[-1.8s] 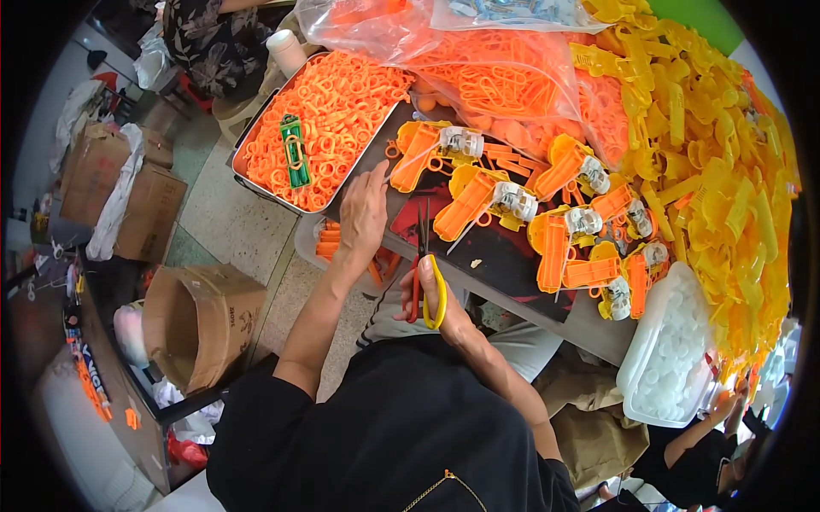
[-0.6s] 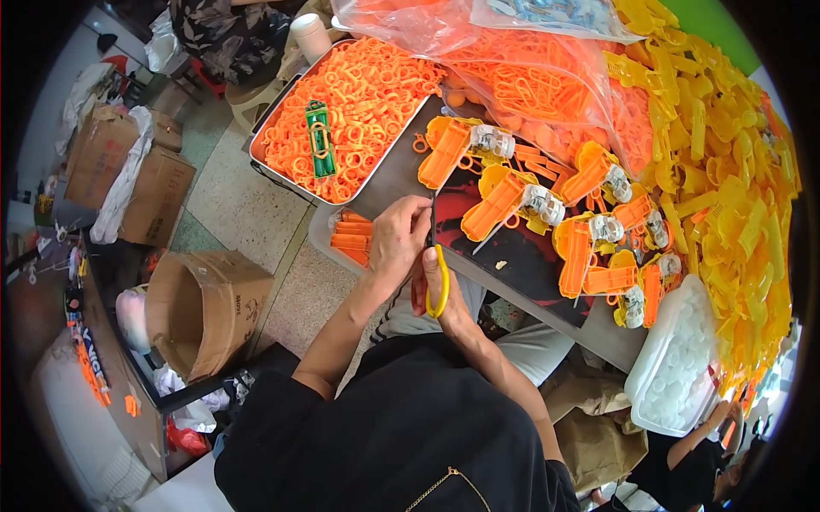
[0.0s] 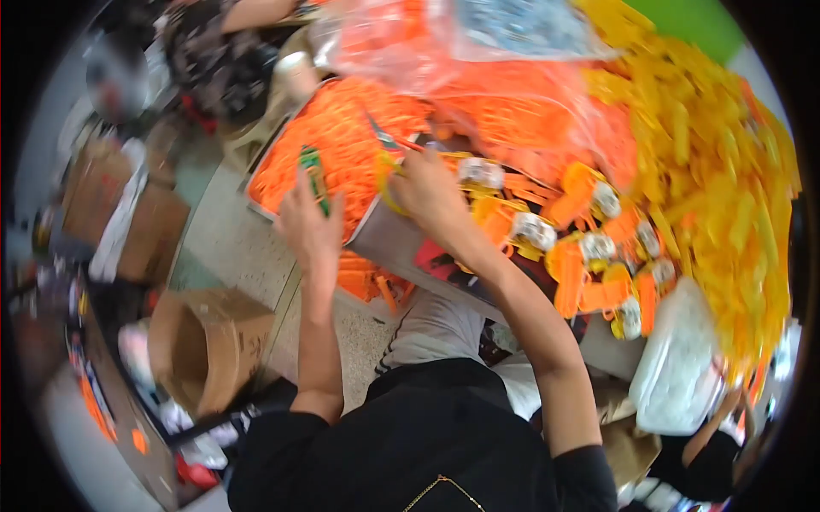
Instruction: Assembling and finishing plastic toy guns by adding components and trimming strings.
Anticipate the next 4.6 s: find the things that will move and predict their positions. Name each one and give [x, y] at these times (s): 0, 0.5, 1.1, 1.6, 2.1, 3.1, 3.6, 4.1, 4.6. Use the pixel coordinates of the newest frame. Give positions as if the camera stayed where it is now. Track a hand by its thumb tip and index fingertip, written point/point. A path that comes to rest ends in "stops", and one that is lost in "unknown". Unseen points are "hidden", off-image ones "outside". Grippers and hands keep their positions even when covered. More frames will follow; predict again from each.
scissors with red and yellow handles: [388, 160] [375, 113] stops
green plastic toy piece with orange loop: [315, 179] [354, 176] [625, 316] [635, 316] [683, 297] [662, 240] stops
yellow and orange toy gun assembly: [652, 288] [652, 288] [652, 288] [649, 280] [628, 265] [628, 269] stops
yellow and orange toy gun assembly: [614, 301] [614, 301] [611, 291] [587, 296] stops
yellow and orange toy gun assembly: [577, 264] [577, 264] [585, 255] [556, 243] stops
yellow and orange toy gun assembly: [510, 227] [510, 227] [510, 227] [477, 218] stops
left hand: [332, 194]/[295, 168] [362, 209]/[337, 179] [569, 285]/[579, 244] [540, 267]/[559, 243] [612, 286]/[622, 243] [613, 279]/[616, 256] [610, 281]/[609, 259] stops
right hand: [392, 182]/[401, 170] [345, 177]/[356, 148] [618, 316]/[634, 308] [627, 312]/[641, 312] [693, 283]/[683, 284] [665, 223]/[661, 230] [666, 224]/[661, 235] [666, 225]/[660, 238] [663, 228]/[664, 227]

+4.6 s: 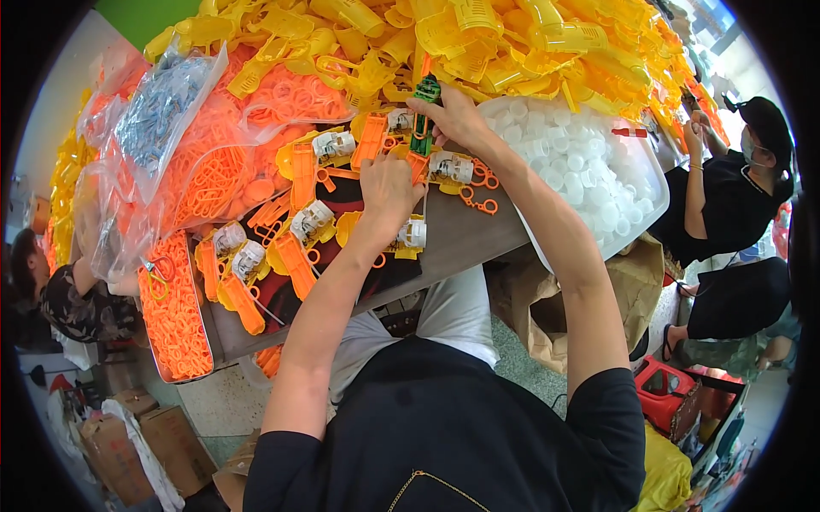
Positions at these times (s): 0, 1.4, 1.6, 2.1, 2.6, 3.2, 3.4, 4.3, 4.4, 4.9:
green plastic toy piece with orange loop: [424, 115] [466, 118] [390, 125] [415, 117] [444, 108] [431, 119] [429, 121] [396, 80] [398, 79] [389, 88]
yellow and orange toy gun assembly: [430, 166] [456, 170] [406, 173] [408, 171] [428, 174] [430, 176] [430, 176] [398, 181] stops
left hand: [418, 190]/[401, 181] [417, 183]/[406, 165] [393, 186]/[375, 159] [405, 182]/[389, 159] [422, 193]/[402, 178] [415, 192]/[405, 180] [414, 192]/[406, 179] [393, 150]/[369, 132] [391, 149]/[369, 134] [388, 152]/[371, 143]
right hand: [407, 104]/[421, 97] [443, 114]/[442, 116] [401, 146]/[407, 125] [417, 149]/[422, 145] [421, 94]/[438, 104] [406, 114]/[423, 117] [404, 119]/[424, 120] [380, 82]/[398, 67] [382, 81]/[399, 69] [374, 88]/[395, 78]

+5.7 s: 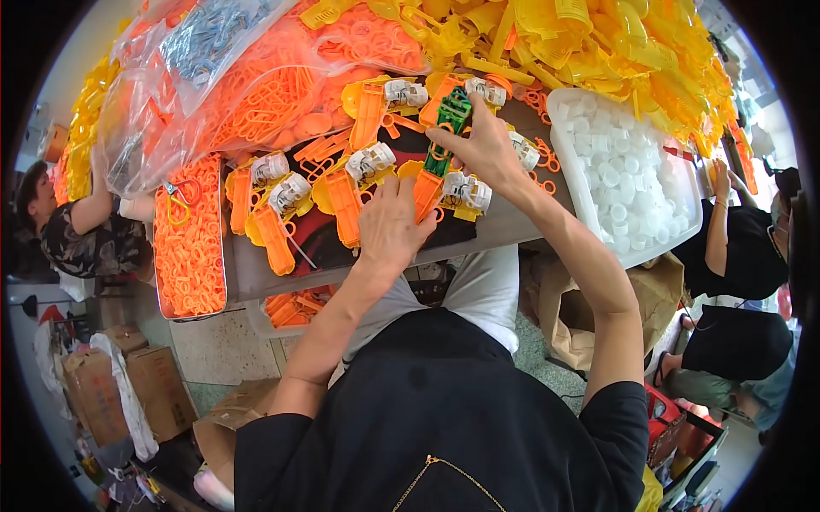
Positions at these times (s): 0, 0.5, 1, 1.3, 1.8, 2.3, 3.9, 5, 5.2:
green plastic toy piece with orange loop: [447, 132] [439, 130] [430, 46] [389, 56] [387, 55] [383, 57] [338, 132] [254, 176] [255, 174]
yellow and orange toy gun assembly: [275, 216] [275, 216] [275, 216] [275, 216] [275, 216] [275, 216] [275, 216] [294, 213] [295, 212]
left hand: [430, 214]/[413, 181] [424, 211]/[412, 195] [381, 126]/[354, 105] [384, 121]/[359, 100] [382, 123]/[360, 103] [383, 126]/[361, 108] [353, 210]/[321, 203] [294, 235]/[268, 225] [294, 235]/[269, 226]
right hand: [428, 134]/[455, 108] [423, 134]/[446, 109] [415, 45]/[436, 42] [373, 57]/[393, 38] [370, 59]/[385, 35] [369, 59]/[382, 37] [320, 141]/[333, 118] [241, 187]/[258, 161] [243, 187]/[258, 160]

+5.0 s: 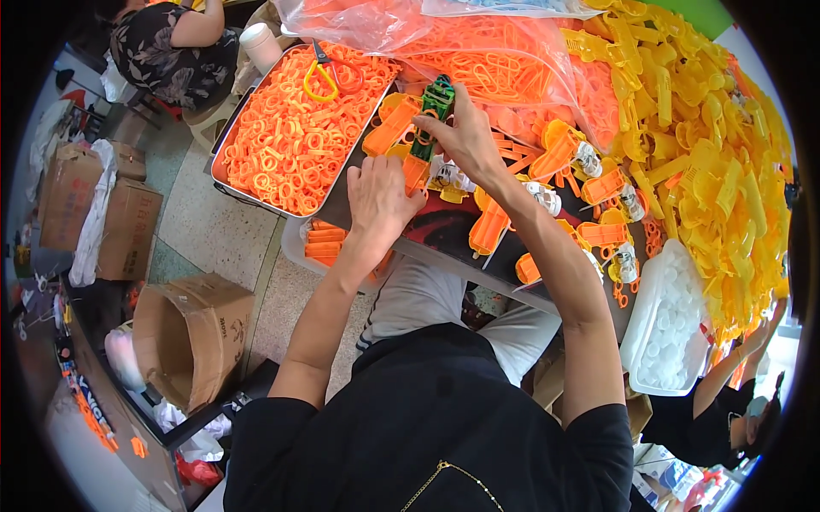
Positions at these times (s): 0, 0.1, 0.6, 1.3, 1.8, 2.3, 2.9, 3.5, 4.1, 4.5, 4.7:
green plastic toy piece with orange loop: [432, 118] [434, 117] [456, 76] [426, 73] [588, 188] [664, 231] [657, 228] [673, 221] [326, 125] [576, 209] [579, 214]
yellow and orange toy gun assembly: [611, 244] [611, 244] [611, 244] [611, 244] [611, 244] [620, 247] [608, 245] [628, 254] [605, 235] [613, 242] [608, 241]
yellow and orange toy gun assembly: [429, 175] [430, 175] [422, 194] [422, 194] [425, 176] stops
yellow and orange toy gun assembly: [400, 123] [400, 123] [418, 124] [419, 129] [420, 123] stops
left hand: [415, 195]/[399, 167] [416, 195]/[400, 169] [407, 135]/[398, 110] [405, 143]/[396, 122] [422, 198]/[427, 169] [598, 242]/[613, 216] [587, 243]/[593, 225] [632, 236]/[643, 206] [322, 143]/[308, 120] [549, 227]/[556, 189] [563, 234]/[568, 198]
right hand: [415, 118]/[443, 108] [416, 118]/[444, 108] [437, 69]/[462, 68] [411, 74]/[436, 66] [544, 177]/[570, 167] [652, 211]/[660, 218] [644, 209]/[657, 207] [651, 209]/[647, 204] [614, 266]/[627, 244] [628, 273]/[636, 259] [627, 275]/[632, 258]

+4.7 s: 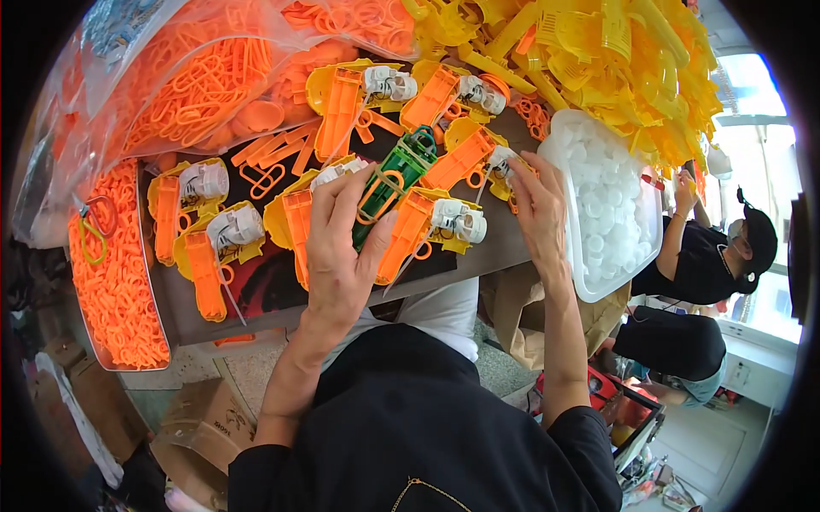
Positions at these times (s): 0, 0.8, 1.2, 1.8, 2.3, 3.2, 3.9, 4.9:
green plastic toy piece with orange loop: [392, 183] [490, 188] [531, 233] [510, 178] [528, 219] stops
yellow and orange toy gun assembly: [474, 157] [477, 150] [500, 165] [498, 154] [561, 138] [621, 194] [584, 231] [505, 149]
left hand: [390, 215]/[370, 168] [481, 222]/[478, 176] [486, 163]/[508, 138] [482, 156]/[513, 131] [510, 118]/[538, 77] [530, 144]/[576, 125] [502, 161]/[486, 116] [448, 224]/[421, 179]
right hand: [520, 182]/[516, 160] [508, 188]/[501, 152] [518, 242]/[527, 229] [496, 190]/[541, 165] [517, 148]/[548, 96] [560, 146]/[548, 113] [542, 169]/[524, 120] [480, 145]/[485, 93]

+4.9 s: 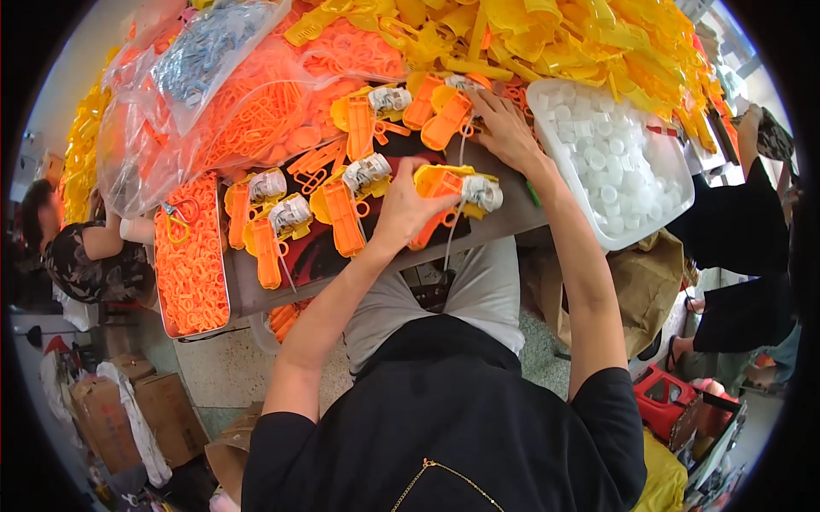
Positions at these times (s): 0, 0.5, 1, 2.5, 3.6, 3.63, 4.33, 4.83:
green plastic toy piece with orange loop: [533, 192] [526, 158] [521, 159] [480, 178] [451, 141] stops
yellow and orange toy gun assembly: [455, 110] [460, 128] stops
left hand: [456, 196]/[428, 165] [435, 205]/[417, 166] [451, 218]/[443, 207] [441, 223]/[426, 189] [438, 224]/[424, 197] [438, 224]/[424, 198] [442, 223]/[421, 196] [441, 223]/[419, 203]
right hand: [481, 135]/[469, 91] [522, 184]/[529, 159] [524, 182]/[535, 154] [471, 196]/[486, 169] [441, 146]/[452, 129] [440, 146]/[453, 128] [449, 140]/[457, 127] [447, 144]/[458, 125]

